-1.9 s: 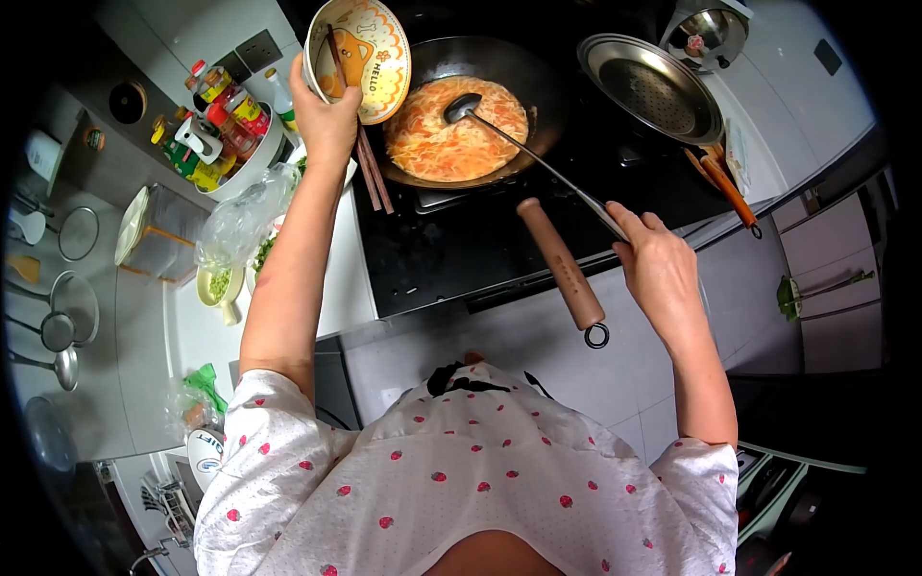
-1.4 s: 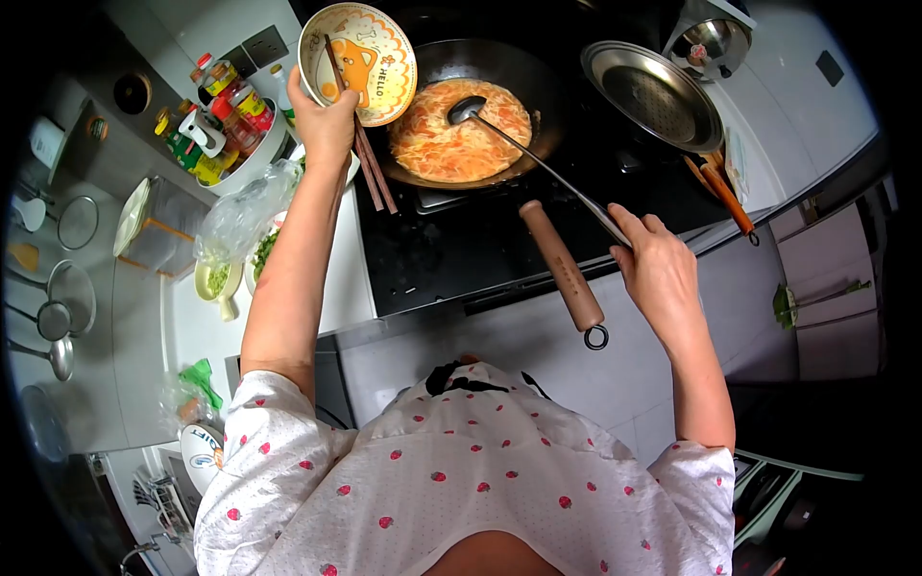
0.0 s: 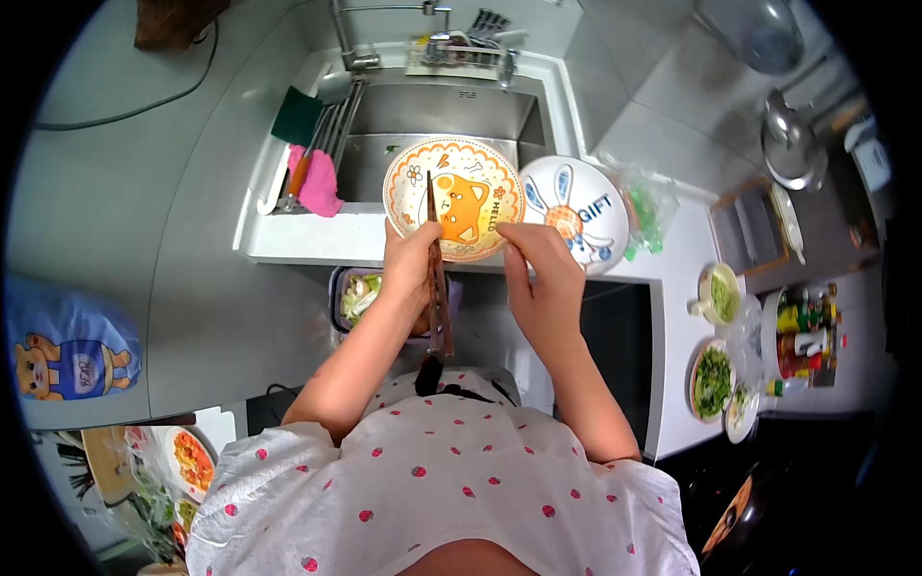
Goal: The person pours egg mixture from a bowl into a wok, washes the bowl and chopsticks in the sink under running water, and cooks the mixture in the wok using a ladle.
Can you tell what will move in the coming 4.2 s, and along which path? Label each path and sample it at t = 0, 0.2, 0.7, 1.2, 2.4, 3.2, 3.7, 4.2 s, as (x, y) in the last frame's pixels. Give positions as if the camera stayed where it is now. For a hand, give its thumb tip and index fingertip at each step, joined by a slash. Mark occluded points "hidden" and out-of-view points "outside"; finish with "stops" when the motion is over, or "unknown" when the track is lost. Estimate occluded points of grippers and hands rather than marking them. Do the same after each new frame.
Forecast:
orange cartoon HELLO bowl: (454, 199) (419, 170) (396, 94) (405, 82) (408, 76) (410, 77) (400, 85) (554, 139)
pair of brown chopsticks: (436, 265) (415, 232) (406, 133) (405, 117) (408, 114) (411, 119) (395, 126) (527, 189)
left hand: (441, 228)/(420, 197) (412, 199)/(389, 176) (401, 109)/(376, 104) (403, 95)/(382, 90) (403, 89)/(389, 83) (407, 89)/(390, 86) (393, 103)/(383, 95) (534, 150)/(519, 127)
right hand: (510, 247)/(507, 229) (446, 165)/(436, 148) (396, 65)/(393, 60) (374, 46)/(372, 45) (378, 44)/(375, 46) (368, 49)/(366, 51) (428, 70)/(405, 55) (509, 227)/(517, 198)

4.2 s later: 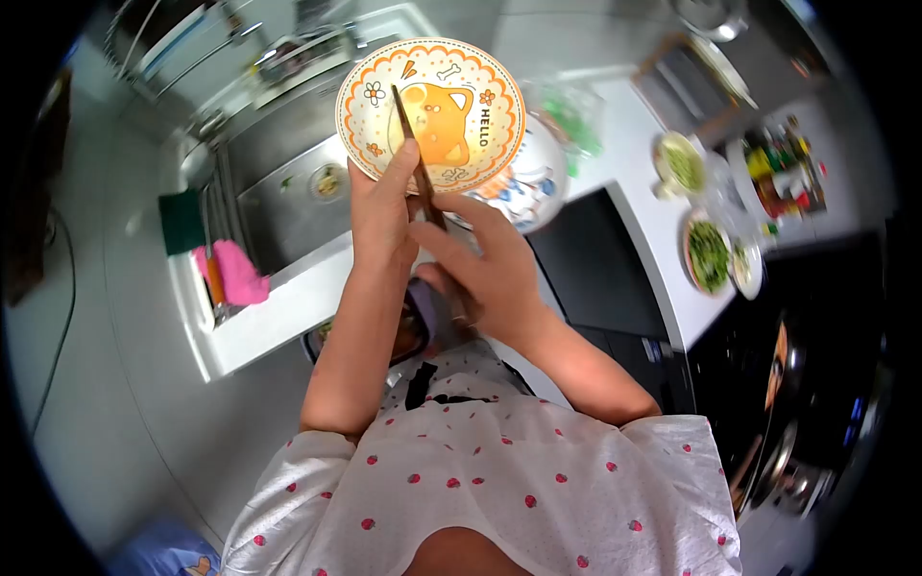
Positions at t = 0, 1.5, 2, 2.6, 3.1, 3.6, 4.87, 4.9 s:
orange cartoon HELLO bowl: (431, 117) (817, 387) (824, 401) (774, 328) (439, 210) (297, 195) (334, 173) (332, 175)
pair of brown chopsticks: (428, 202) (804, 435) (814, 449) (778, 360) (433, 265) (309, 240) (322, 239) (322, 243)
white rabbit GIFT plate: (511, 176) (511, 176) (511, 176) (511, 176) (511, 176) (511, 176) (623, 133) (627, 129)
left hand: (413, 147)/(384, 122) (808, 359)/(826, 351) (814, 368)/(835, 369) (751, 310)/(743, 294) (415, 231)/(387, 210) (302, 226)/(302, 222) (318, 210)/(318, 199) (316, 213)/(316, 202)
right hand: (429, 264)/(421, 231) (806, 444)/(807, 438) (812, 454)/(814, 449) (762, 374)/(776, 364) (457, 315)/(431, 298) (338, 240)/(310, 239) (648, 178)/(635, 182) (647, 173)/(635, 176)

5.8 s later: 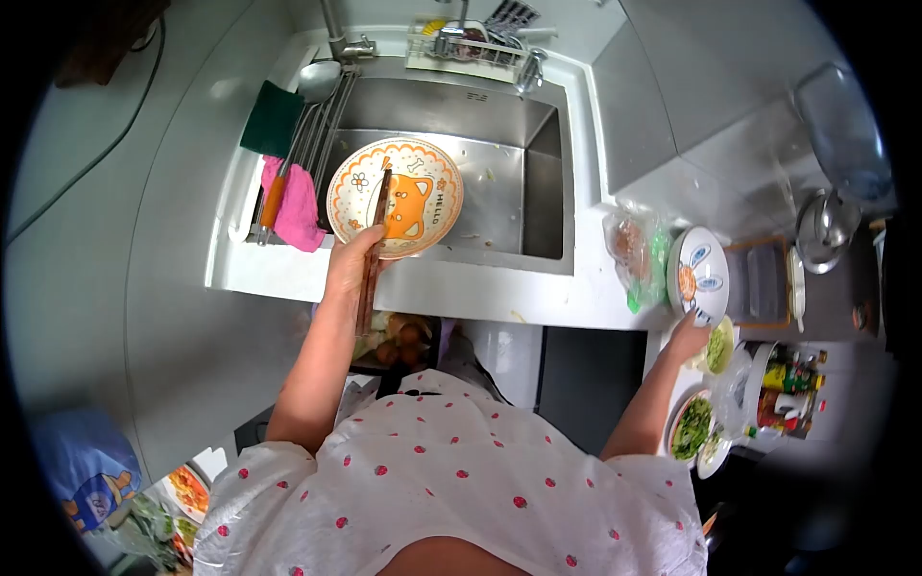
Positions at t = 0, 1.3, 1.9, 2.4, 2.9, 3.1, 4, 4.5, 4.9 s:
orange cartoon HELLO bowl: (395, 197) (415, 110) (424, 141) (418, 128) (418, 128) (418, 128) (418, 163) (420, 135) (427, 133)
pair of brown chopsticks: (373, 252) (416, 154) (423, 174) (426, 150) (430, 124) (428, 125) (377, 174) (402, 167) (409, 167)
left hand: (380, 226)/(378, 212) (418, 137)/(397, 130) (422, 165)/(403, 167) (426, 145)/(434, 153) (428, 116)/(436, 123) (427, 121)/(438, 129) (385, 157)/(389, 165) (420, 160)/(408, 147) (422, 162)/(408, 143)
right hand: (695, 307)/(704, 309) (404, 76)/(407, 74) (408, 147)/(407, 151) (412, 107)/(406, 114) (427, 94)/(416, 97) (418, 93)/(418, 102) (440, 182)/(441, 182) (445, 154)/(449, 151) (452, 134)/(453, 135)

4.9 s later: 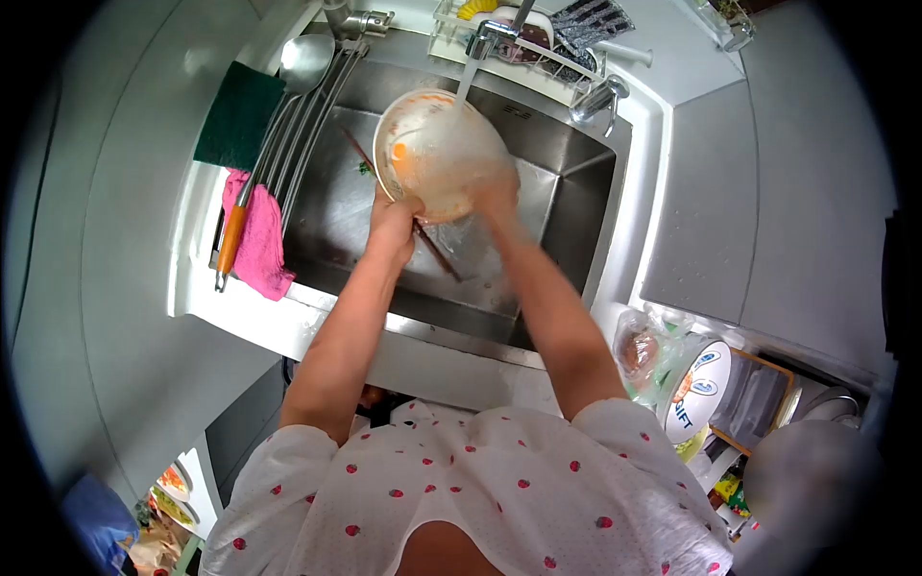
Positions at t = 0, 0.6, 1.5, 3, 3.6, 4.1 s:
orange cartoon HELLO bowl: (439, 156) (460, 144) (428, 136) (446, 115) (447, 134) (445, 140)
pair of brown chopsticks: (403, 206) (397, 158) (392, 199) (457, 199) (405, 192) (410, 192)
left hand: (420, 206)/(410, 168) (421, 129)/(417, 126) (414, 190)/(410, 157) (466, 160)/(464, 152) (414, 161)/(415, 145) (420, 175)/(404, 144)
right hand: (475, 155)/(476, 154) (515, 144)/(523, 122) (473, 119)/(487, 126) (499, 124)/(506, 107) (492, 123)/(498, 126) (372, 36)/(405, 7)

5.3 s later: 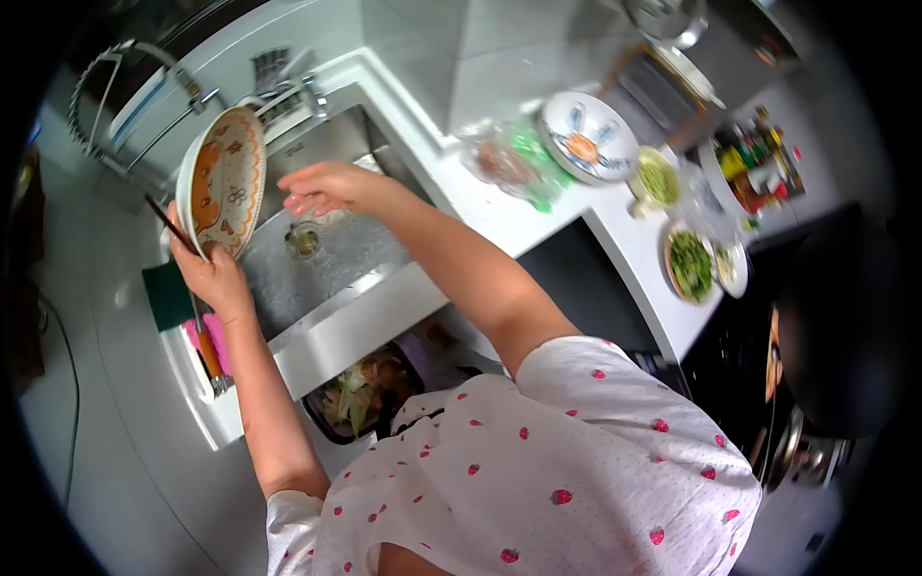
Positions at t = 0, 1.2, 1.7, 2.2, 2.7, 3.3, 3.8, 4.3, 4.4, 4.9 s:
orange cartoon HELLO bowl: (223, 184) (600, 195) (621, 234) (632, 257) (672, 302) (697, 313) stops
pair of brown chopsticks: (192, 248) (593, 227) (609, 257) (621, 273) (657, 306) (674, 285) (706, 317) stops
pink-rimmed plate of leafy greens: (690, 264) (690, 264) (690, 264) (694, 242) stops
left hand: (207, 247)/(176, 206) (609, 229)/(595, 193) (622, 256)/(616, 224) (634, 277)/(630, 243) (673, 304)/(673, 289) (686, 270)/(685, 272) (713, 310)/(704, 293) (688, 311)/(700, 300) (691, 312)/(703, 299) (743, 396)/(727, 407)
right hand: (294, 188)/(286, 196) (669, 236)/(646, 239) (679, 291)/(669, 285) (685, 264)/(678, 258) (707, 328)/(692, 327) (716, 343)/(719, 344) (690, 341)/(683, 342) (675, 338)/(668, 331) (681, 359)/(676, 354) (755, 511)/(756, 510)

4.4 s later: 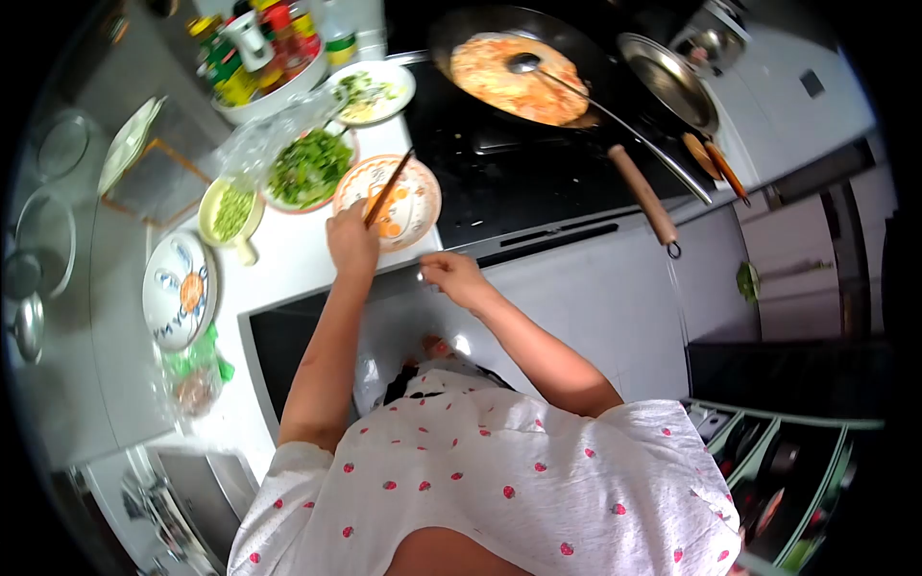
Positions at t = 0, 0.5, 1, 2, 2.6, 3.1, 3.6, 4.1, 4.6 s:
long steel ladle: (618, 121) (618, 121) (615, 116) (679, 123) (630, 101) (668, 114) (673, 141) (623, 80) (620, 122)
left hand: (372, 226)/(362, 201) (520, 203)/(525, 229) (641, 178)/(646, 188) (637, 176)/(645, 191) stops
right hand: (423, 269)/(421, 262) (730, 229)/(730, 223) (673, 171)/(672, 145) (764, 190)/(758, 161) (695, 144)/(689, 123) (731, 161)/(727, 145) (748, 189)/(741, 164) (690, 129)/(686, 112) (678, 164)/(667, 155)

